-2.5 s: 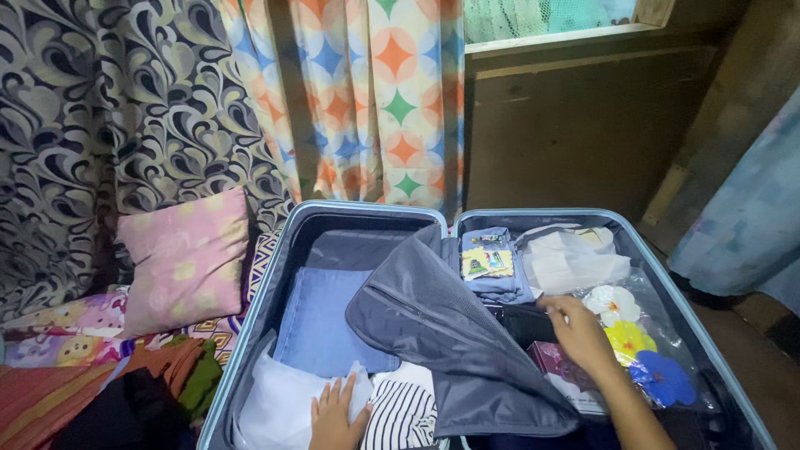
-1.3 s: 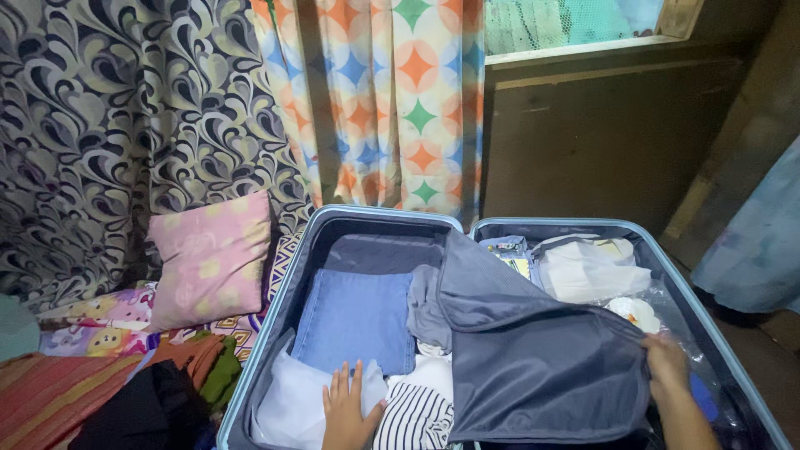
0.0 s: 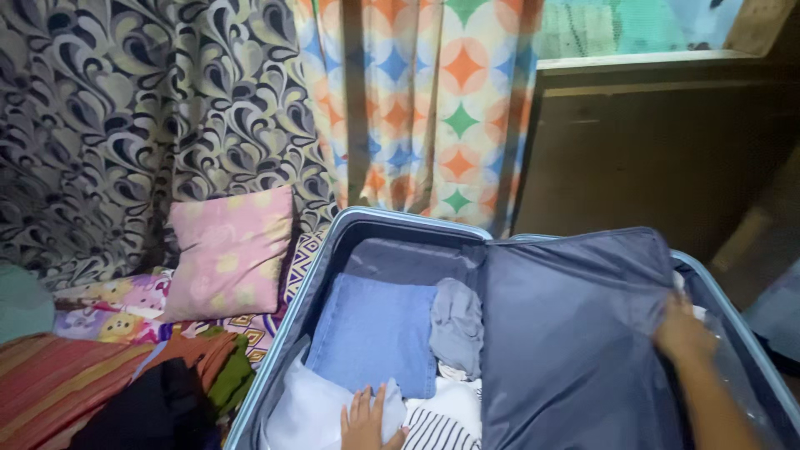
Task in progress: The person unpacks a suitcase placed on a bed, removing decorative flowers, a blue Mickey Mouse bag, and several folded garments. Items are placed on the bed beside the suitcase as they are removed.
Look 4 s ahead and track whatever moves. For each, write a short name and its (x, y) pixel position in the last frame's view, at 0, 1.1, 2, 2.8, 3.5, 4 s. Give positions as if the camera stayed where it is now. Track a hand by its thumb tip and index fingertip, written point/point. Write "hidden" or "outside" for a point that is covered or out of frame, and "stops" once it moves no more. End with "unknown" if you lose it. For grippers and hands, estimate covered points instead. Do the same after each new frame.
gray fabric suitcase divider flap: (575, 344) (564, 339) (504, 310) stops
folded black garment: (152, 410) (152, 410) outside outside outside (79, 417)
left hand: (406, 431)/(381, 381) (392, 412)/(366, 369) (185, 446)/(134, 412) (213, 439)/(140, 402) outside/(171, 419) (223, 414)/(196, 381)
right hand: (652, 321)/(677, 288) (534, 328)/(524, 284) (398, 397)/(391, 363) (400, 394)/(394, 366) (405, 394)/(397, 367) (404, 379)/(405, 373)

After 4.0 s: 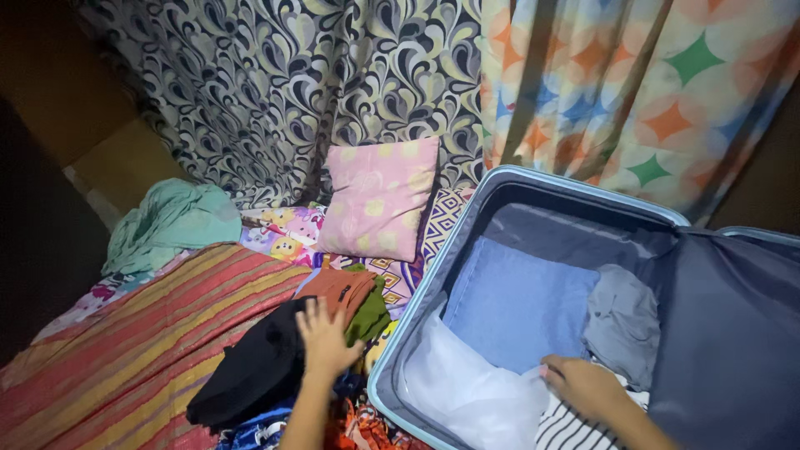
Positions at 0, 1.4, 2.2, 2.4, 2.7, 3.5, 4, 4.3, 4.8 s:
stack of purple, green and orange shirts: (350, 300) (345, 284) (372, 273) (395, 271) (460, 300) (769, 401) outside outside outside
left hand: (359, 347)/(341, 311) (350, 314)/(344, 306) (362, 282)/(354, 278) (386, 291)/(376, 276) (425, 293)/(425, 278) (623, 336)/(649, 334) (742, 408)/(732, 387) outside/(767, 439) outside/(747, 448)
right hand: (545, 373)/(544, 366) (545, 358)/(548, 357) (536, 355)/(538, 360) (543, 363)/(538, 338) (579, 370)/(577, 336) outside/(758, 415) outside outside outside

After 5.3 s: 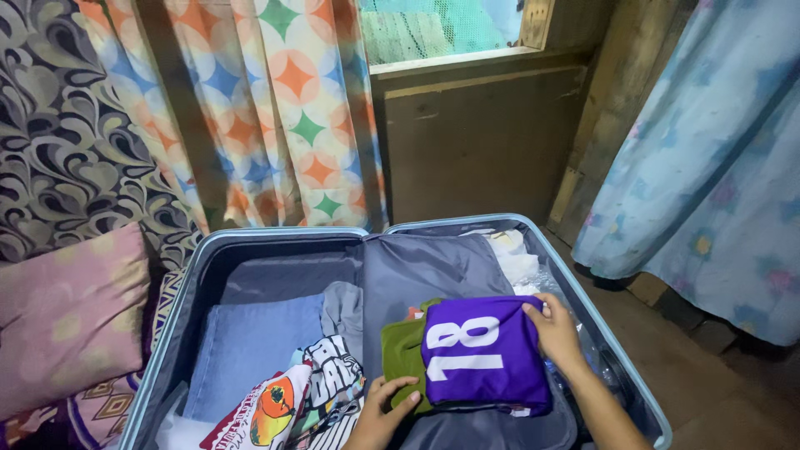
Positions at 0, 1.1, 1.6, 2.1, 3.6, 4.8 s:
stack of purple, green and orange shirts: (472, 352) (446, 374) stops
red and white printed shirt: (262, 413) (253, 416) (269, 375) (371, 369) (375, 383) (363, 425)
multicolor cartoon print shirt: (331, 375) (331, 375) (310, 354) (421, 359) (469, 350) (469, 350)
left hand: (416, 398)/(414, 382) (304, 428)/(281, 373) (273, 389)/(258, 364) (383, 439)/(376, 383) (332, 413)/(321, 380) outside/(329, 417)
right hand: (525, 306)/(524, 300) (453, 355)/(457, 318) (429, 359)/(433, 329) (409, 364)/(396, 357) (405, 380)/(413, 372) outside/(399, 442)

